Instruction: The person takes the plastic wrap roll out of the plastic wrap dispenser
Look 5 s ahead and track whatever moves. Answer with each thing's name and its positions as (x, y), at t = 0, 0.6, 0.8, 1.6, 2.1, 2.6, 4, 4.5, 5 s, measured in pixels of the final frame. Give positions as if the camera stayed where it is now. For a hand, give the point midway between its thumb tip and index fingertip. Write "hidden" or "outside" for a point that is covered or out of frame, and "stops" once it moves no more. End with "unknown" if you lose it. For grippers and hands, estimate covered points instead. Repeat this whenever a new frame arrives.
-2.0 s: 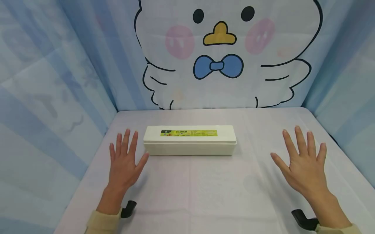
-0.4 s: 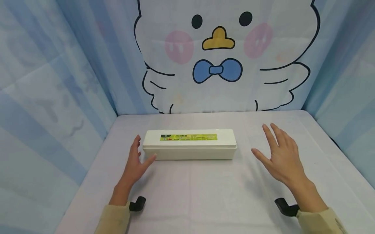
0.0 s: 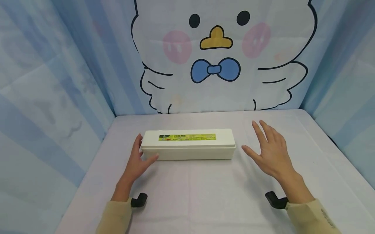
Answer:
white dispenser lid with green label: (188, 138) (188, 138) (188, 138) (188, 138) (188, 138) (188, 138) (189, 138) (190, 137) (195, 133)
right hand: (249, 134) (236, 132) (232, 131) (218, 134) (209, 137) (204, 140) (206, 140) (208, 139) (215, 137)

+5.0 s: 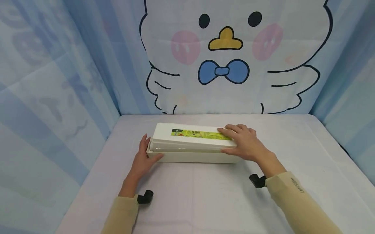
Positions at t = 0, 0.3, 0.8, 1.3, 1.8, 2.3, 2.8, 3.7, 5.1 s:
white dispenser lid with green label: (201, 135) (205, 134) (211, 131) (222, 131) (235, 131) (250, 132) (262, 135) (281, 140) (300, 149)
left hand: (156, 143) (158, 143) (162, 142) stops
right hand: (221, 140) (226, 139) (233, 137) (245, 139) (257, 142) (271, 144) (282, 147) (296, 153) (313, 162)

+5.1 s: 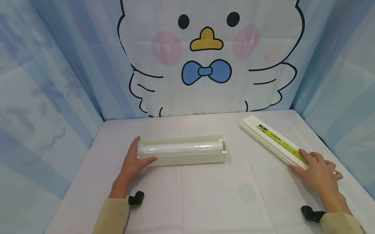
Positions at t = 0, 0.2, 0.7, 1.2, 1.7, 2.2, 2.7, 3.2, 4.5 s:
right hand: (295, 156) (295, 156) (294, 158) (294, 156) (288, 146) (273, 137) (254, 133) (241, 131) (218, 138)

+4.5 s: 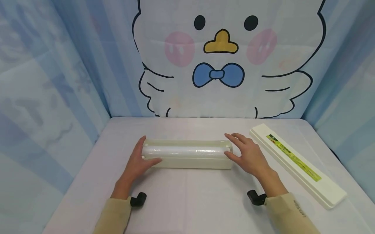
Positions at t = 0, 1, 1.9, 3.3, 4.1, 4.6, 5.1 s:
right hand: (226, 144) (215, 146) (214, 152) (213, 149) (211, 149) stops

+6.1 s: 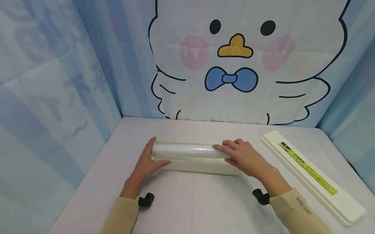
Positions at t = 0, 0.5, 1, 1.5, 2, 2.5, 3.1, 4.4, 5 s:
plastic wrap roll: (197, 151) (203, 148) (208, 147) (218, 147) (227, 146) (236, 147) (247, 148) (270, 160) (272, 164)
right hand: (221, 153) (228, 153) (234, 154) (241, 156) (250, 158) (255, 160) (269, 166) (287, 177) (287, 180)

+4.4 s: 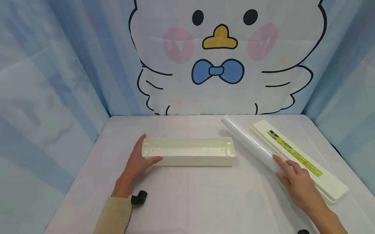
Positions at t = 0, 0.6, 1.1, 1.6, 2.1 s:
right hand: (275, 164) (275, 168) (275, 169) stops

